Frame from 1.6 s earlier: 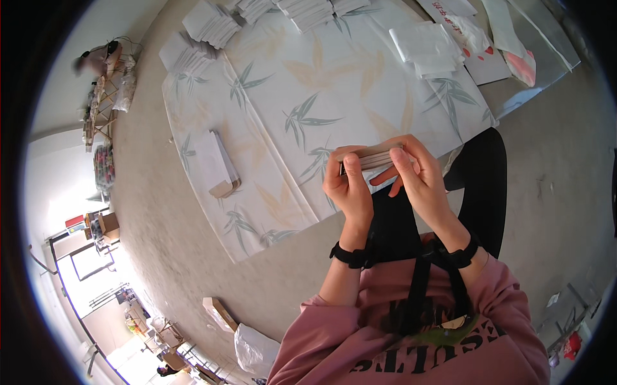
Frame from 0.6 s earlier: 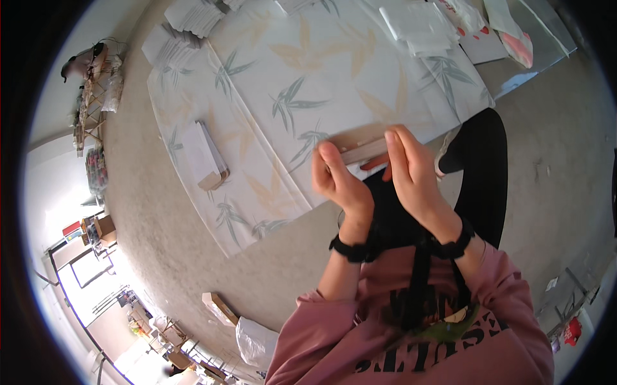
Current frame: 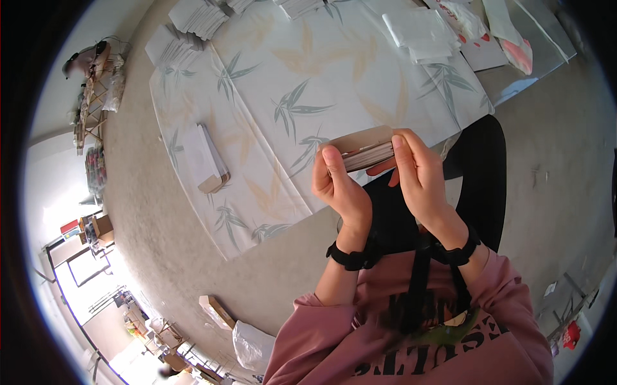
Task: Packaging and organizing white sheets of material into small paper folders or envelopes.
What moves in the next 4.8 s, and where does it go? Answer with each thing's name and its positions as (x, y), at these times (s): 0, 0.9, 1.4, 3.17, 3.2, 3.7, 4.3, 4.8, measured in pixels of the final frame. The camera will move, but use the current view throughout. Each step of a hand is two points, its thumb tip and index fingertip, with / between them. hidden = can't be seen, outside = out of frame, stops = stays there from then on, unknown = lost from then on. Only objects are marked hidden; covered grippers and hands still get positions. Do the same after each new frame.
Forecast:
small white cardboard box: (364, 153) (364, 157) (436, 263) (484, 307) stops
left hand: (321, 151)/(346, 158) (323, 151)/(343, 153) (406, 254)/(401, 221) (470, 313)/(482, 279) (471, 310)/(482, 276) (467, 303)/(481, 294) (474, 305)/(493, 293) (471, 310)/(487, 300)
right hand: (392, 142)/(383, 144) (394, 144)/(383, 148) (449, 270)/(464, 255) (486, 315)/(495, 302) (486, 312)/(495, 299) (493, 308)/(510, 296) (494, 306)/(504, 302) (498, 309)/(504, 304)

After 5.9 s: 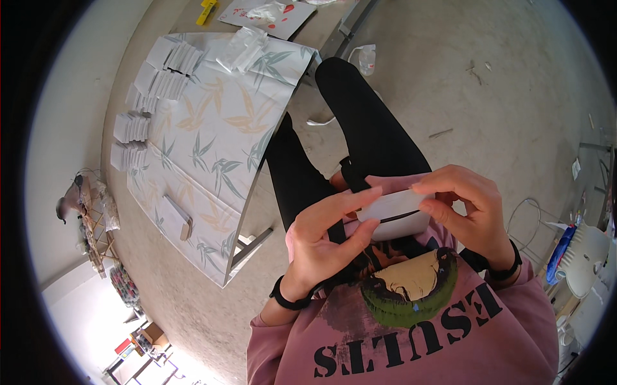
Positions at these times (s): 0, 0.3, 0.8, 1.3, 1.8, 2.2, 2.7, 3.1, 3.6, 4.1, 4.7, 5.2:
small white cardboard box: (395, 214) (396, 214) (396, 217) (397, 217) (400, 216) (407, 218) (413, 215) (417, 211) (403, 206) (411, 212) (420, 212) (406, 206)
left hand: (371, 226)/(372, 197) (376, 223)/(378, 190) (380, 222)/(382, 199) (375, 222)/(384, 198) (377, 227)/(386, 201) (386, 231)/(396, 204) (394, 219)/(410, 195) (398, 214)/(413, 192) (375, 210)/(380, 179) (391, 208)/(407, 185) (403, 210)/(423, 197) (382, 210)/(396, 189)
right hand: (424, 204)/(420, 188) (424, 207)/(414, 187) (422, 210)/(414, 190) (425, 197)/(416, 187) (427, 206)/(420, 191) (424, 216)/(417, 197) (425, 213)/(417, 190) (430, 204)/(421, 185) (436, 188)/(427, 183) (427, 202)/(419, 188) (426, 210)/(427, 197) (426, 201)/(427, 192)

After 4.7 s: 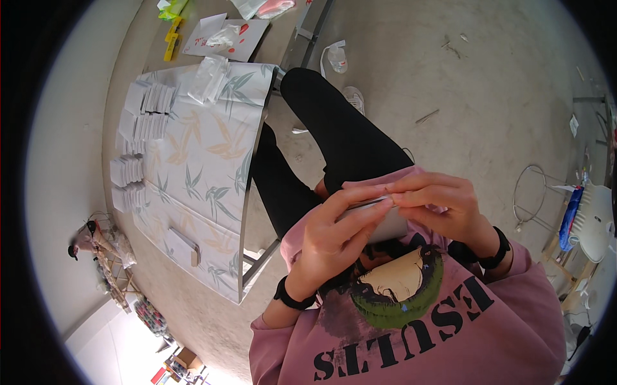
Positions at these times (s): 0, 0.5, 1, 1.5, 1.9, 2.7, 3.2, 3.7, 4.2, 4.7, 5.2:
small white cardboard box: (387, 218) (373, 213) (336, 190) (232, 153) (209, 153) (123, 134) stops
left hand: (377, 215)/(391, 201) (357, 218)/(364, 196) (329, 189)/(318, 161) (224, 166)/(226, 163) (181, 181)/(213, 161) (127, 153)/(133, 155) (126, 142)/(128, 148) (192, 170)/(181, 165) (208, 198)/(196, 193) (214, 96)/(195, 107) (195, 95)/(197, 98)
right hand: (401, 210)/(396, 199) (400, 202)/(397, 193) (350, 175)/(339, 134) (256, 146)/(256, 133) (237, 144)/(225, 133) (251, 127)/(240, 108) (251, 132)/(238, 116) (254, 130)/(243, 117) (255, 126)/(243, 114) (252, 130)/(241, 118) (249, 134)/(240, 120)

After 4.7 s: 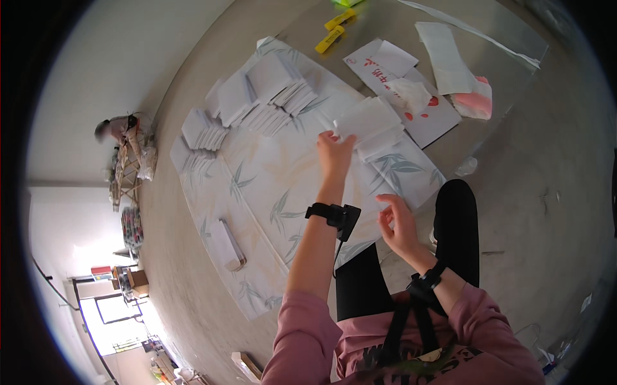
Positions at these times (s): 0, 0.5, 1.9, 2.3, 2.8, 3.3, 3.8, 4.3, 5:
bunch of translucent plastic sleeves: (367, 122) (359, 122) (334, 218) (337, 216) (309, 223) (310, 225) (311, 224) (313, 224) (309, 228)
left hand: (356, 138)/(327, 128) (342, 126)/(340, 128) (361, 234)/(338, 213) (334, 221)/(330, 223) (267, 232)/(270, 231) (268, 240)/(269, 238) (287, 239)/(269, 238) (292, 237)/(281, 236) (293, 246)/(288, 243)
right hand: (382, 214)/(381, 198) (377, 215)/(378, 199) (371, 211)/(365, 198) (364, 210)/(356, 196) (356, 223)/(347, 212) (357, 224)/(349, 211) stops

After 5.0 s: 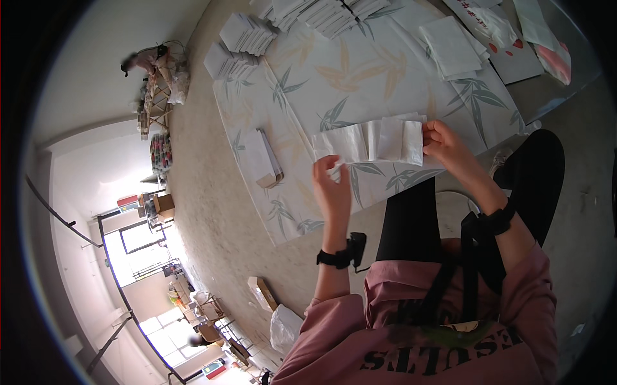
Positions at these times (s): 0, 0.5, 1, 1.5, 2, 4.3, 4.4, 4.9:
bunch of translucent plastic sleeves: (368, 142) (367, 142) (370, 141) (371, 141) (371, 140) (401, 131) (389, 164) (390, 180)
left hand: (342, 164)/(337, 159) (402, 148)/(383, 128) (333, 168)/(322, 158) (342, 157)/(326, 155) (332, 155)/(322, 159) (393, 142)/(381, 135) (376, 145)/(373, 142) (364, 199)/(365, 177)
right hand: (425, 148)/(417, 132) (422, 141)/(418, 130) (420, 136)/(423, 109) (413, 149)/(410, 132) (412, 147)/(412, 132) (452, 114)/(448, 101) (453, 141)/(444, 127) (460, 174)/(437, 153)

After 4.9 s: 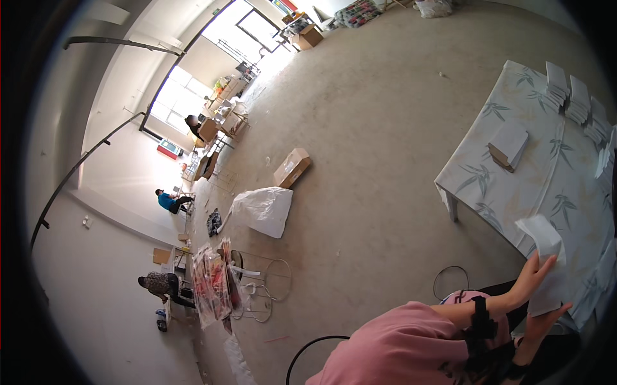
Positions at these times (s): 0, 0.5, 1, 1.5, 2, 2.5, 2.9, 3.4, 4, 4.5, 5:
bunch of translucent plastic sleeves: (548, 265) (543, 255) (559, 256) (551, 249) (558, 251) (556, 253) (550, 256) (577, 215) (585, 206) stops
left hand: (552, 257)/(553, 248) (532, 225)/(535, 224) (540, 229)/(544, 225) (531, 223)/(535, 220) (537, 222)/(543, 218) (540, 225)/(544, 218) (531, 227)/(525, 224) (557, 191)/(555, 190) (571, 207)/(578, 196) unknown
right hand: (559, 307)/(559, 286) (548, 299)/(553, 289) (569, 289)/(569, 284) (562, 274)/(566, 269) (566, 273)/(569, 266) (565, 274)/(569, 268) (561, 286)/(559, 286) (594, 242)/(594, 240) (574, 272)/(578, 267) (580, 276)/(581, 274) unknown

